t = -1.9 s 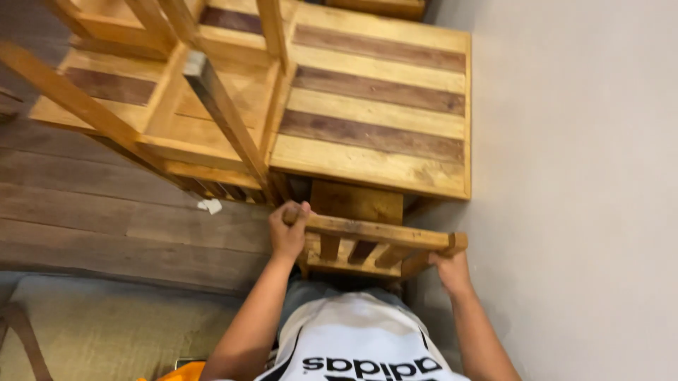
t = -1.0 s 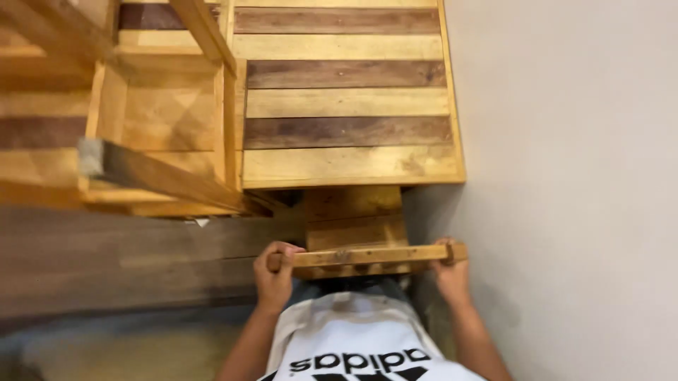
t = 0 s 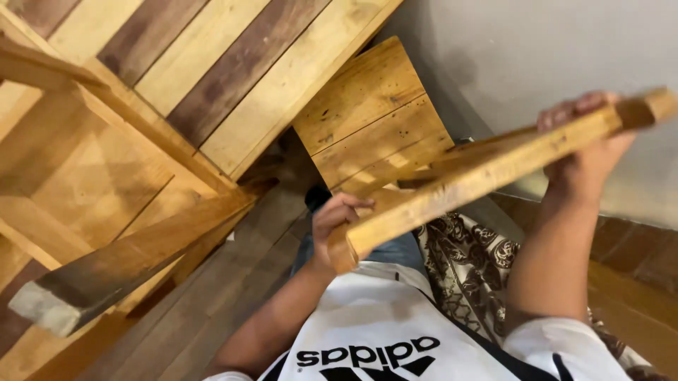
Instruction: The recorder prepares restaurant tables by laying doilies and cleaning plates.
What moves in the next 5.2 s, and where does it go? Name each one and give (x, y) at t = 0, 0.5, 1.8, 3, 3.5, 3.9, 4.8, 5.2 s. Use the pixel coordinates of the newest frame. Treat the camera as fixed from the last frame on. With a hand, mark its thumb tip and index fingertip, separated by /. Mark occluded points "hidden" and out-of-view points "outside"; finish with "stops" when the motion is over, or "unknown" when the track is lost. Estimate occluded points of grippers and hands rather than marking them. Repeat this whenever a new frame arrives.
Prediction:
wooden slat-back chair: (424, 175) (418, 124) (422, 128) (373, 110) (355, 113) (343, 113) (336, 109) (341, 110)
left hand: (376, 235)/(359, 224) (365, 166)/(355, 166) (417, 177)/(410, 163) (338, 142)/(333, 141) (329, 139)/(323, 131) (317, 132)/(305, 127) (296, 153)/(278, 156) (307, 161)/(299, 165)
right hand: (585, 99)/(587, 108) (559, 62)/(585, 38) (351, 199)/(361, 186) (373, 159)/(376, 146) (381, 114)/(385, 88) (365, 87)/(378, 68) (350, 100)/(359, 77) (354, 98)/(364, 78)

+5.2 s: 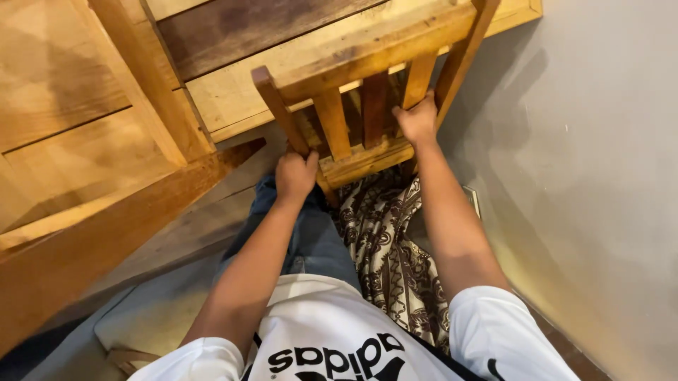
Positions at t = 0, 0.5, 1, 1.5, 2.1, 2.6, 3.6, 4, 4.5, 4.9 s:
left hand: (315, 151)/(304, 150) (310, 161)/(280, 149) (310, 274)/(307, 232) outside outside outside outside outside outside outside
right hand: (396, 106)/(417, 90) (387, 121)/(418, 94) (333, 239)/(329, 226) (113, 338)/(116, 336) outside outside outside outside outside outside

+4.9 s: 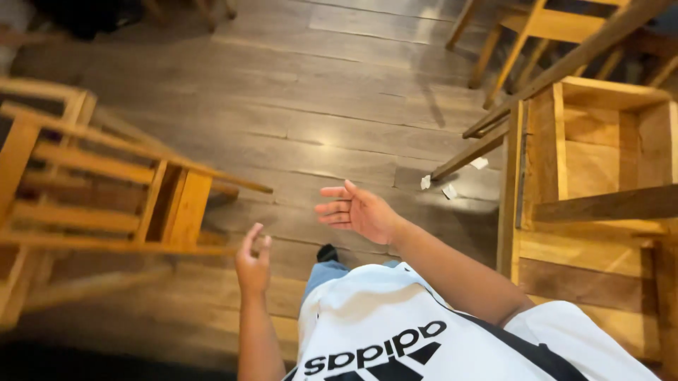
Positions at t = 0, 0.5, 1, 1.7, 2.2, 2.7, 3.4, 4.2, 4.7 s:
left hand: (271, 236)/(263, 224) (367, 142)/(369, 129) (441, 31)/(443, 23) outside outside outside outside outside outside
right hand: (350, 184)/(322, 195) (393, 128)/(380, 127) (463, 23)/(450, 26) outside outside outside outside outside outside

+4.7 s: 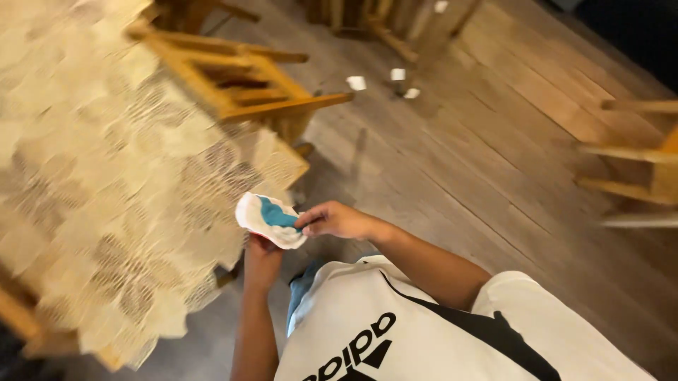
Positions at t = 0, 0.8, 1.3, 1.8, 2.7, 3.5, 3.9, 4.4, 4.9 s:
round white, blue and orange cloth: (270, 219) (469, 151) (519, 83) (563, 68) (461, 150) outside outside outside outside
left hand: (287, 239)/(275, 218) (457, 155)/(457, 159) (487, 91)/(494, 92) (538, 70)/(548, 64) (449, 174)/(433, 165) outside outside outside outside
right hand: (306, 232)/(296, 227) (497, 163)/(485, 164) (552, 96)/(546, 91) (571, 79)/(565, 74) (484, 140)/(469, 144) outside outside outside outside

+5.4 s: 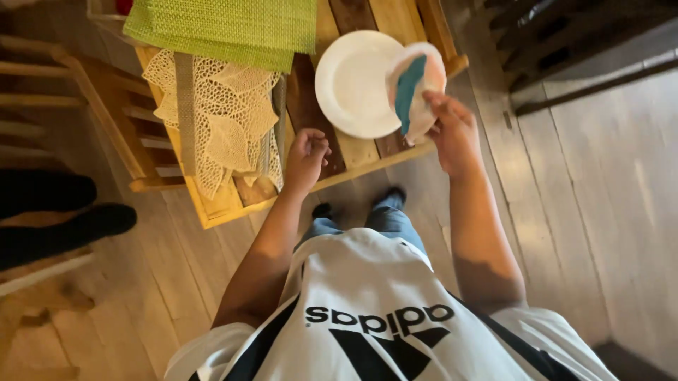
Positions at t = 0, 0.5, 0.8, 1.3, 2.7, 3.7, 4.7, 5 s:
round white, blue and orange cloth: (414, 91) (393, 71) (389, 68) (359, 121) (430, 75) (412, 108) (394, 42) (421, 86)
large white plate: (366, 84) (363, 86) (366, 96) (356, 125) (462, 113) (445, 145) (399, 88) (381, 66)
left hand: (325, 141)/(323, 139) (350, 114)/(326, 123) (354, 124)/(335, 130) (334, 151)/(331, 149) (473, 148)/(458, 134) (457, 188)/(446, 172) (399, 127)/(397, 118) (388, 113)/(385, 104)
right hand: (435, 102)/(426, 97) (402, 49)/(397, 40) (390, 56)/(383, 39) (367, 131)/(353, 95) (438, 107)/(415, 72) (423, 131)/(391, 105) (399, 58)/(378, 13) (433, 109)/(403, 87)

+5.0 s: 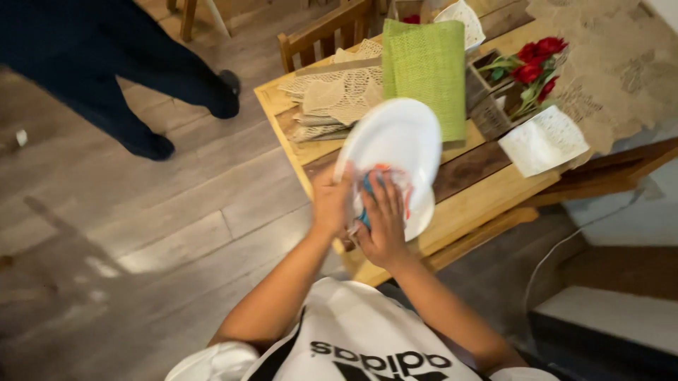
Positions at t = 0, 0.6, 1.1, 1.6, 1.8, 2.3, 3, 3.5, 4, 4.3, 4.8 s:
round white, blue and orange cloth: (379, 196) (378, 228) (340, 210) (345, 199) (333, 211) (431, 137) (440, 157) (445, 169) (425, 161) stops
large white plate: (389, 162) (371, 196) (321, 221) (300, 208) (333, 216) (383, 218) (460, 164) (363, 192) (350, 237) (313, 301) outside
left hand: (352, 169)/(361, 172) (342, 226)/(353, 221) (289, 243)/(307, 241) (260, 226)/(278, 229) (284, 216)/(299, 224) (332, 209)/(334, 195) (414, 170)/(401, 167) (340, 213)/(331, 214) (326, 265)/(314, 266) (300, 348)/(280, 339) outside
right hand: (364, 212)/(375, 179) (390, 239)/(386, 200) (333, 251)/(320, 216) (305, 228)/(311, 201) (297, 229)/(306, 202) (394, 197)/(391, 176) (459, 146)/(423, 142) (474, 145)/(444, 145) (377, 203)/(364, 194) (342, 258)/(326, 254) (256, 376)/(243, 373)

